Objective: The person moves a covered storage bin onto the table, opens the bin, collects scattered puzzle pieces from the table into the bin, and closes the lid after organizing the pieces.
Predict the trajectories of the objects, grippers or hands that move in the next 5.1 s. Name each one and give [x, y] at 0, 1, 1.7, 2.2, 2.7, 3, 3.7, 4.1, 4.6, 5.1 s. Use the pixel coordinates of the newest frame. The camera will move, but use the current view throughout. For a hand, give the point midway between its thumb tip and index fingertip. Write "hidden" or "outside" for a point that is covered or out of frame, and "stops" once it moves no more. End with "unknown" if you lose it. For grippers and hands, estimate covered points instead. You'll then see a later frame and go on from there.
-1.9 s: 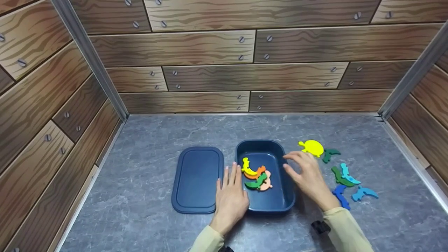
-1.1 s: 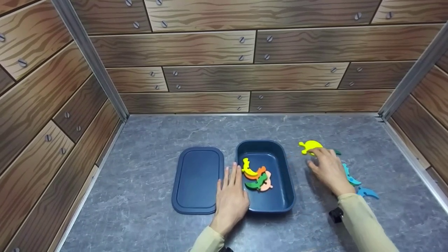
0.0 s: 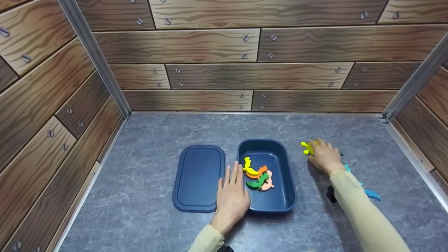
yellow giraffe-head puzzle piece: [310, 148] [310, 151] [310, 152] [308, 149] [304, 153] [300, 153] [289, 154] [287, 155] [284, 152] [277, 154]
right hand: [313, 151] [310, 154] [311, 155] [307, 151] [305, 151] [304, 150] [297, 149] [295, 148] [295, 147] [288, 148]

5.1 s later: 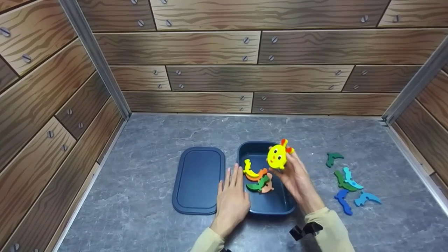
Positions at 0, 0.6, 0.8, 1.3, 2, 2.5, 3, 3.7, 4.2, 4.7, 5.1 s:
yellow giraffe-head puzzle piece: [277, 156] [271, 159] [267, 161] [266, 167] [268, 162] stops
right hand: [288, 150] [277, 155] [271, 159] [265, 166] [274, 166] [288, 162] [302, 160] [322, 157] [333, 156] [334, 163] [330, 164]

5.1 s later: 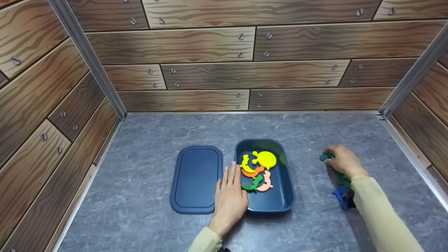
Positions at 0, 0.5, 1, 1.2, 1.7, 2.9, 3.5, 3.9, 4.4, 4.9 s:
dark green puzzle piece: [326, 156] [321, 157] [318, 157] [315, 161] [311, 161] [305, 150] [298, 148] [292, 146] [279, 149] [265, 153]
right hand: [327, 159] [326, 161] [325, 163] [322, 166] [317, 167] [309, 152] [302, 151] [296, 149] [284, 151] [271, 157]

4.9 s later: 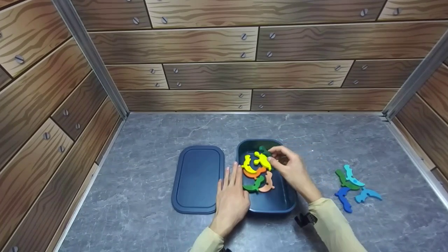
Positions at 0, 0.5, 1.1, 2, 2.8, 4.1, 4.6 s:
dark green puzzle piece: [267, 153] [260, 160] [257, 162] [260, 169] stops
right hand: [273, 157] [267, 164] [266, 165] [282, 164] [315, 166] [351, 176] [349, 176]

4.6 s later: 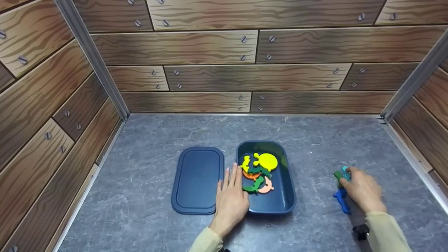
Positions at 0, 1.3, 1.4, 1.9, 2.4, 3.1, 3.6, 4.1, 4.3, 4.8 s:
green curved puzzle piece: [339, 176] [343, 177] [342, 178] [342, 179] [340, 177] [336, 173] [330, 169] [328, 166] [326, 164] [323, 161]
turquoise curved puzzle piece: [346, 173] [341, 172] [341, 171] [341, 172] hidden hidden hidden hidden hidden [351, 181]
right hand: [347, 177] [341, 181] [341, 181] [341, 183] [338, 181] [333, 176] [332, 166] [332, 162] stops

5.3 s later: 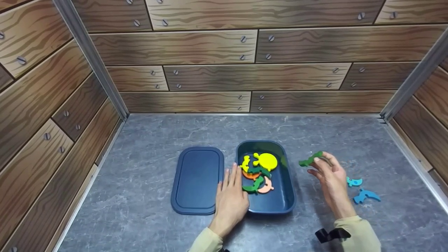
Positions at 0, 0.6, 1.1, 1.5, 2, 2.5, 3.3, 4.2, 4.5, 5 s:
green curved puzzle piece: [311, 160] [290, 159] [275, 159] [264, 168] [276, 181] stops
right hand: [320, 158] [298, 157] [278, 160] [269, 162] [281, 164] [298, 169] [323, 184] [337, 204] [340, 205] [334, 203]

